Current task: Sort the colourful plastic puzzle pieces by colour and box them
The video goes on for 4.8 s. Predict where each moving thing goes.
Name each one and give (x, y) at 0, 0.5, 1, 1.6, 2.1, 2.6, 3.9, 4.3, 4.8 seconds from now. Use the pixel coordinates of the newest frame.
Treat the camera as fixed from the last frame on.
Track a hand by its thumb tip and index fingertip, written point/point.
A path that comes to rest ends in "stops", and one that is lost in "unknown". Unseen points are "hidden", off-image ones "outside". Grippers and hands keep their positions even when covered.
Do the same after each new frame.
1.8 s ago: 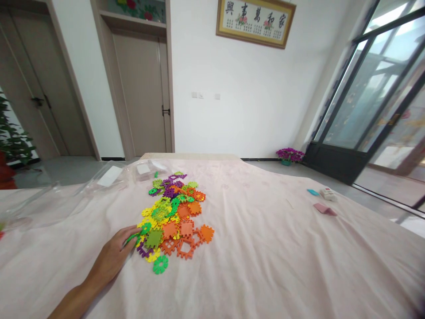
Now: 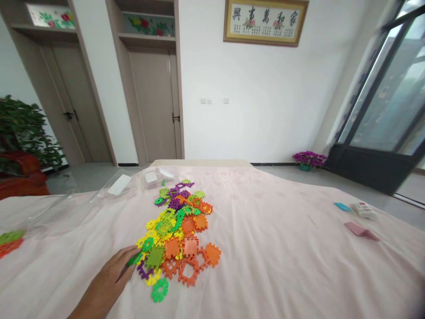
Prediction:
clear plastic box with label: (118, 186) (118, 186) (118, 186) (119, 183) (109, 190) hidden (104, 215) (104, 215) (96, 220)
left hand: (135, 261)/(141, 251) (133, 246)/(139, 237) (145, 199)/(149, 190) (139, 192)/(147, 187) (113, 208)/(128, 203) unknown

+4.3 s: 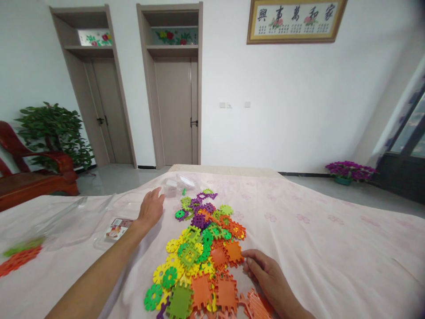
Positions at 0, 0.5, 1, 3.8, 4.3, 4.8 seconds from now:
pile of colourful puzzle pieces: (201, 253) (201, 253) (201, 253) (205, 259) (195, 278) (198, 272)
clear plastic box with label: (118, 230) (111, 236) (123, 209) (131, 205) stops
left hand: (160, 203)/(163, 199) (131, 239)/(143, 226) (117, 216)/(132, 208) (217, 214)/(214, 217) (181, 235)/(184, 236) (192, 206)/(188, 201)
right hand: (245, 258)/(240, 257) (245, 258)/(240, 256) (245, 258)/(239, 256) (256, 256)/(248, 247) (229, 214)/(224, 210) (231, 232)/(227, 226)

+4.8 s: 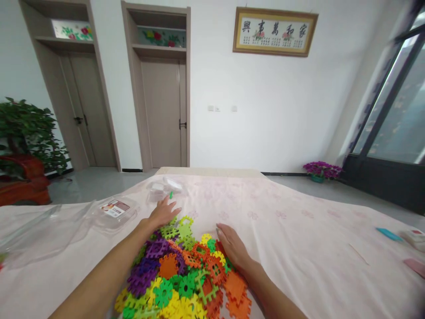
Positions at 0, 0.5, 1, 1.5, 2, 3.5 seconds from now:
pile of colourful puzzle pieces: (183, 275) (190, 263) (190, 263) (190, 263) (176, 305) (170, 293)
right hand: (216, 232)/(212, 228) (216, 239)/(211, 236) (216, 240)/(211, 238) (216, 240)/(211, 236) (199, 245)/(194, 242) outside

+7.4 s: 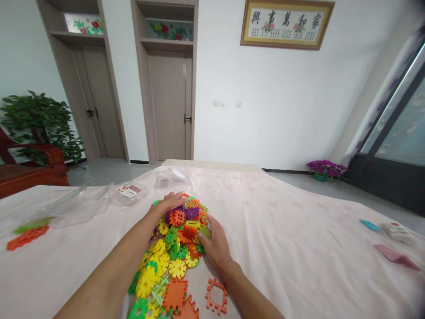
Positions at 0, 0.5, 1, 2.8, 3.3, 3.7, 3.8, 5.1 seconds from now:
pile of colourful puzzle pieces: (174, 246) (176, 254) (176, 261) (177, 240) (173, 244) (172, 246) (172, 244) (181, 249)

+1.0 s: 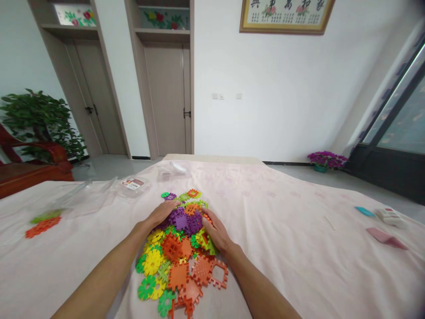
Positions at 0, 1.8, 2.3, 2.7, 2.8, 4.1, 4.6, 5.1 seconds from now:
pile of colourful puzzle pieces: (179, 246) (180, 228) (176, 231) (176, 232) (176, 232) (184, 235) (183, 233) (182, 229)

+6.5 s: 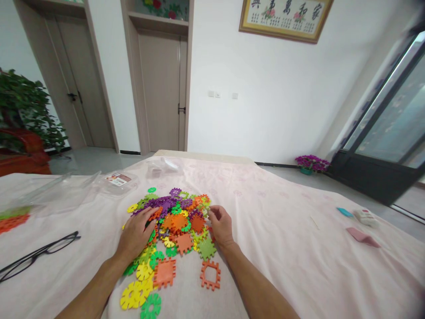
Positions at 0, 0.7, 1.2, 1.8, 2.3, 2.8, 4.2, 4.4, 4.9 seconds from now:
light green square frame piece: (207, 215) (238, 204) (248, 201) stops
lime green cut-out puzzle piece: hidden hidden hidden (204, 201) (216, 198) (246, 203) (250, 205) stops
olive green solid square piece: (207, 248) (207, 248) (207, 248) (207, 248) (207, 248) (207, 248) (212, 249) (214, 247) (222, 231)
right hand: (210, 212)/(209, 210) (241, 203)/(241, 201) (249, 202)/(251, 198) (209, 204)/(208, 202) (219, 199)/(219, 196) (252, 202)/(253, 198) (211, 253)/(208, 231) (210, 251)/(207, 229) (219, 228)/(217, 225)

